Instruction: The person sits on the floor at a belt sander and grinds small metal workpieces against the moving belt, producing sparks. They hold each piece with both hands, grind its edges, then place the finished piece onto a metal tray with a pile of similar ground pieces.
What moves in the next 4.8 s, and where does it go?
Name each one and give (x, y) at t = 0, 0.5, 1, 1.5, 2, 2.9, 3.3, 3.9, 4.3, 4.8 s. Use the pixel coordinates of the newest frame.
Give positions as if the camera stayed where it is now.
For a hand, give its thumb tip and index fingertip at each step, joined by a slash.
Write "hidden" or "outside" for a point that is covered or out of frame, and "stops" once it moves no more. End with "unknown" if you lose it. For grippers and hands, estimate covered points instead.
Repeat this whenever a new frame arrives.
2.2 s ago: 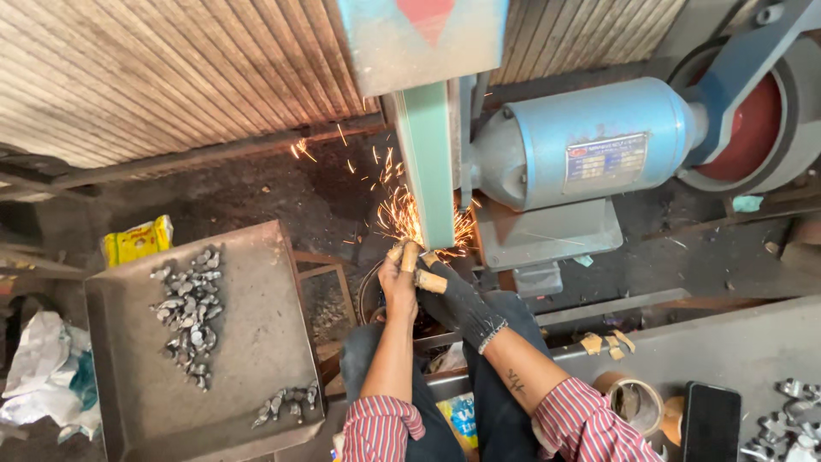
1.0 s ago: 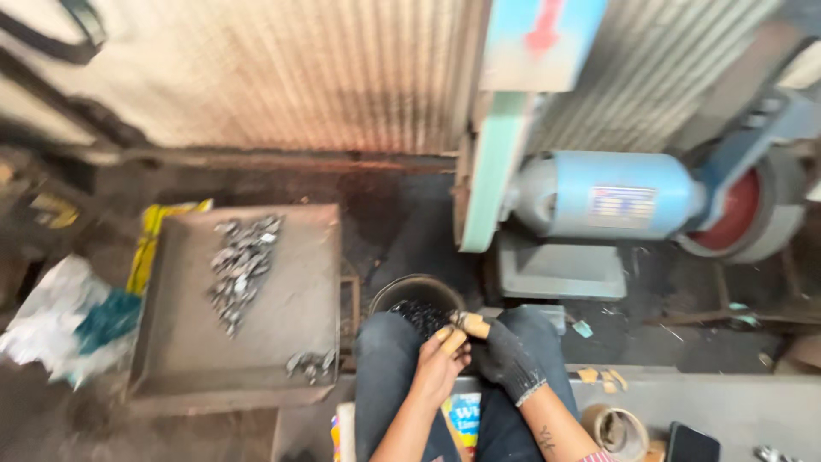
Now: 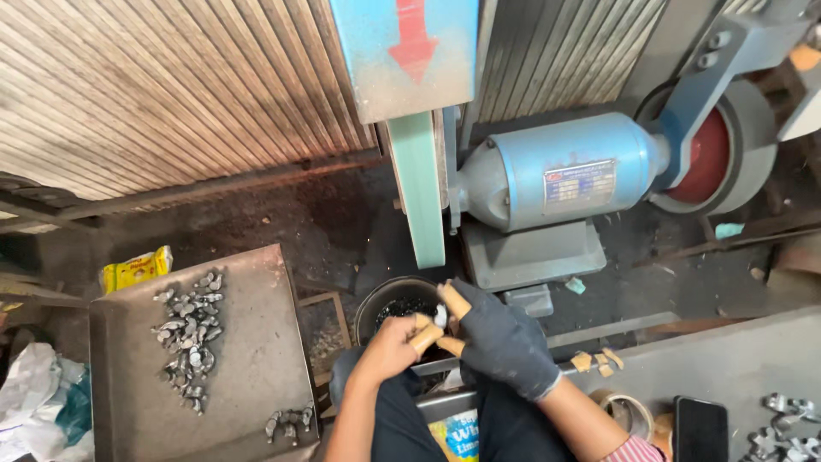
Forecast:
small metal workpiece: (440, 316) (425, 286) (434, 300) (427, 278) (433, 287) hidden hidden hidden hidden hidden
small metal workpiece: hidden hidden hidden hidden hidden hidden (353, 334) (441, 297) (433, 279) (452, 302)
left hand: (437, 334)/(439, 332) (428, 291)/(420, 275) (437, 312)/(433, 307) (446, 292)/(446, 293) (435, 301)/(437, 288) (291, 408)/(276, 401) (354, 355)/(343, 347) (444, 308)/(457, 313) (423, 279)/(431, 283) (441, 324)/(429, 303)
right hand: (445, 345)/(441, 299) (434, 297)/(416, 290) (433, 310)/(436, 288) (433, 279)/(431, 285) (438, 287)/(432, 287) (416, 339)/(419, 309) (409, 336)/(416, 326) (436, 317)/(427, 311) (412, 287)/(419, 291) (440, 313)/(445, 300)

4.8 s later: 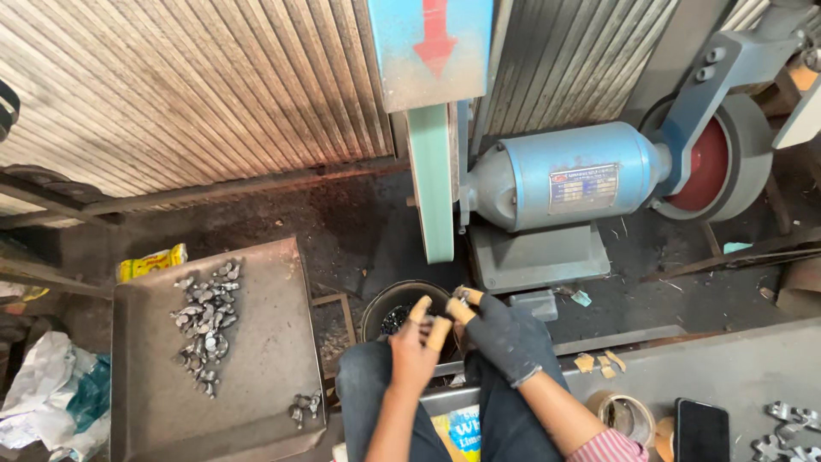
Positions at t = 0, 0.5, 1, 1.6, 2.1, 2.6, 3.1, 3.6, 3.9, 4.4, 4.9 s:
small metal workpiece: (459, 300) (418, 274) (439, 273) (440, 289) (425, 270) hidden hidden hidden hidden hidden hidden
small metal workpiece: hidden hidden hidden hidden hidden hidden (409, 326) (457, 321) (440, 278) (433, 276) (426, 274)
left hand: (448, 322)/(437, 301) (414, 274)/(416, 268) (453, 293)/(451, 291) (449, 299)/(450, 291) (415, 254)/(420, 251) (317, 396)/(291, 386) (398, 339)/(389, 325) (460, 329)/(471, 335) (434, 277)/(444, 280) (443, 325)/(442, 320) (419, 274)/(422, 266)
right hand: (448, 310)/(453, 299) (415, 305)/(410, 278) (441, 281)/(441, 280) (440, 284)/(436, 287) (423, 282)/(411, 271) (412, 344)/(417, 315) (420, 329)/(409, 321) (457, 324)/(442, 319) (422, 280)/(430, 287) (441, 324)/(445, 294) (428, 290)/(415, 280)

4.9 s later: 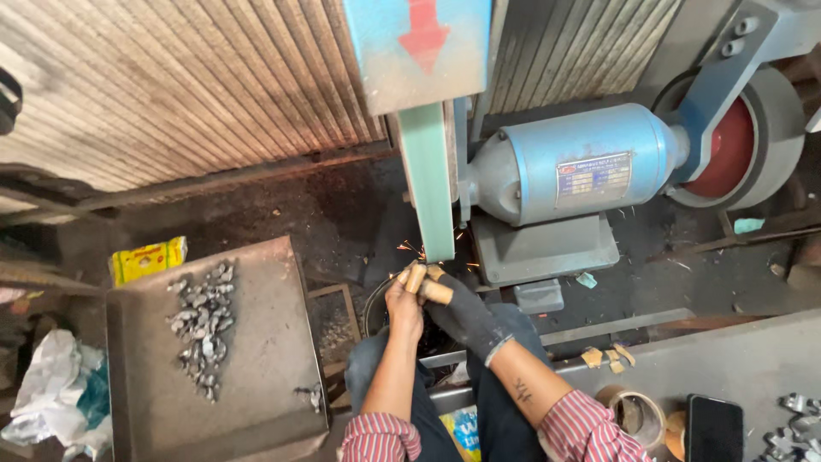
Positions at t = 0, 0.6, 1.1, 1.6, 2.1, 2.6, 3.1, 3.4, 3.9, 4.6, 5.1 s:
small metal workpiece: (426, 268) (447, 267) (448, 271) (442, 280) (434, 269) (413, 280) hidden hidden hidden hidden hidden
small metal workpiece: (303, 393) (303, 393) (303, 393) (303, 393) (303, 393) (303, 393) (356, 371) (392, 356) (463, 326) (445, 303) (450, 299)
left hand: (419, 268)/(422, 259) (460, 291)/(456, 284) (457, 286)/(450, 282) (447, 294)/(437, 275) (427, 265)/(426, 256) (388, 290)/(368, 272) (314, 361)/(291, 348) (411, 331)/(394, 316) (465, 326)/(471, 333) (444, 320)/(446, 319) (451, 308)/(443, 288)
right hand: (429, 287)/(415, 276) (447, 285)/(443, 285) (438, 277)/(450, 267) (440, 283)/(439, 273) (437, 279)/(426, 269) (423, 297)/(423, 279) (408, 352)/(411, 321) (424, 326)/(423, 320) (465, 327)/(441, 313) (444, 335)/(443, 285) (456, 292)/(438, 294)

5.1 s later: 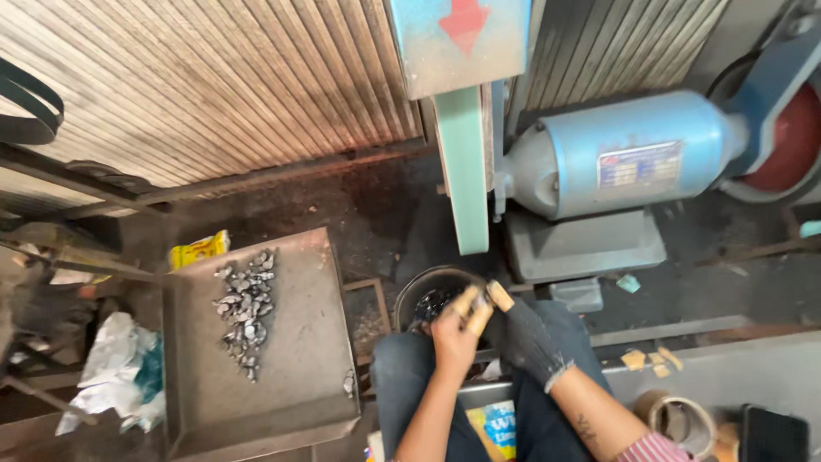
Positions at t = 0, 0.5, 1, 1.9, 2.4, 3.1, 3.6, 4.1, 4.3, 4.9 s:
small metal workpiece: (484, 294) (464, 283) (470, 264) (461, 261) hidden hidden hidden hidden hidden hidden
small metal workpiece: (349, 382) (349, 382) (349, 382) (349, 382) (390, 361) (456, 328) (481, 272) (480, 285) (474, 279) (457, 262)
left hand: (484, 303)/(476, 283) (470, 298)/(465, 291) (487, 281)/(486, 279) (449, 252)/(449, 246) (367, 341)/(352, 328) (464, 332)/(453, 311) (481, 282)/(492, 289) (477, 298)/(483, 299) (480, 316)/(478, 312) (442, 258)/(444, 249)
right hand: (489, 288)/(470, 290) (464, 304)/(458, 283) (475, 270)/(476, 270) (459, 275)/(448, 262) (456, 319)/(463, 293) (467, 311)/(455, 313) (476, 293)/(464, 279) (465, 313)/(461, 280) (479, 323)/(477, 292) (445, 289)/(440, 267)

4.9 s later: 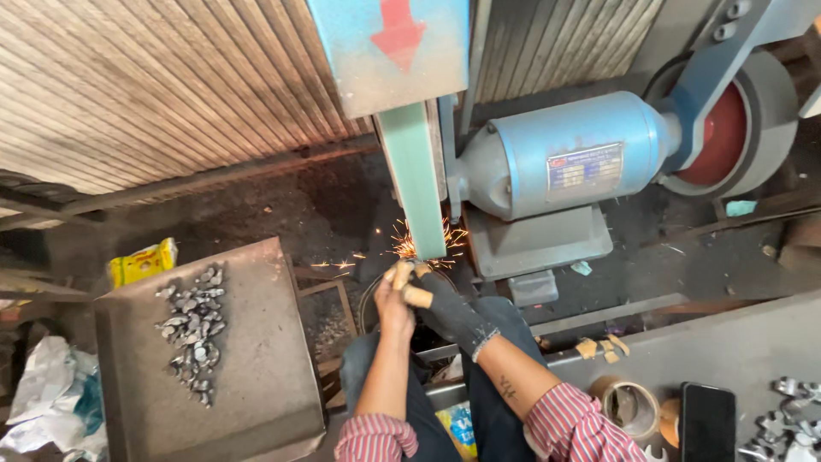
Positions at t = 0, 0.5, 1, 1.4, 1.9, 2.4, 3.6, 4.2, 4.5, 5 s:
small metal workpiece: (414, 267) (436, 270) (432, 265) (430, 277) (396, 268) hidden hidden hidden hidden hidden
small metal workpiece: hidden hidden hidden hidden hidden (199, 393) (450, 293) (442, 300) (453, 287) (414, 266)
left hand: (401, 261)/(402, 252) (456, 287)/(454, 282) (445, 283)/(437, 282) (430, 279)/(429, 267) (394, 271)/(381, 257) (209, 386)/(174, 383) (451, 304)/(464, 307) (440, 306)/(443, 311) (441, 311)/(429, 295) (402, 258)/(404, 254)
right hand: (405, 294)/(399, 270) (442, 281)/(437, 281) (431, 277)/(438, 268) (438, 274)/(427, 273) (426, 298)/(425, 276) (405, 352)/(410, 321) (445, 320)/(431, 307) (436, 325)/(435, 283) (437, 299)/(435, 294) (406, 299)/(398, 268)

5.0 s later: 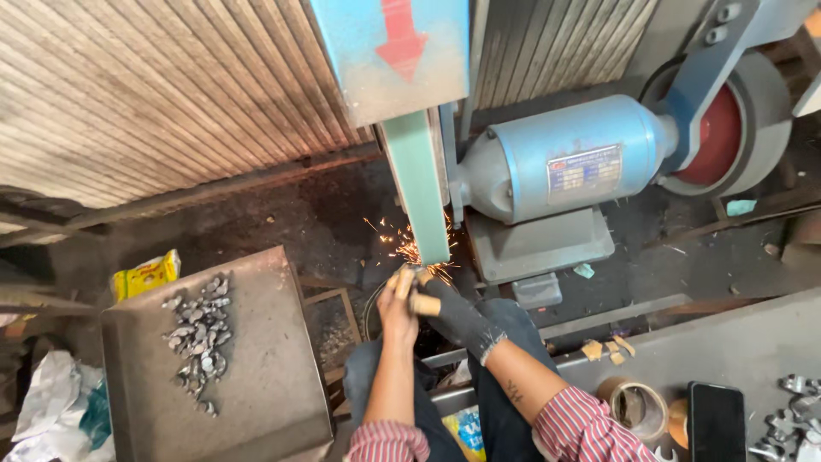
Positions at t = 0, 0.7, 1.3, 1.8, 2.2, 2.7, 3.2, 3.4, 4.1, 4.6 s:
small metal workpiece: (418, 272) (431, 270) (434, 282) (409, 271) hidden hidden hidden hidden hidden hidden
small metal workpiece: (208, 408) (208, 408) (208, 408) (208, 408) (208, 408) (208, 408) (195, 388) (206, 399) (458, 342) (432, 270)
left hand: (406, 264)/(408, 260) (454, 282)/(452, 280) (438, 291)/(439, 280) (403, 261)/(399, 250) (218, 377)/(179, 391) (275, 360)/(243, 351) (225, 361)/(182, 376) (240, 359)/(193, 366) (465, 330)/(472, 334) (435, 275)/(445, 273)
right hand: (411, 305)/(402, 275) (438, 275)/(440, 276) (438, 279)/(431, 285) (415, 304)/(399, 275) (413, 344)/(416, 312) (423, 362)/(423, 329) (425, 382)/(423, 353) (420, 372)/(422, 345) (455, 352)/(438, 323) (417, 282)/(422, 285)

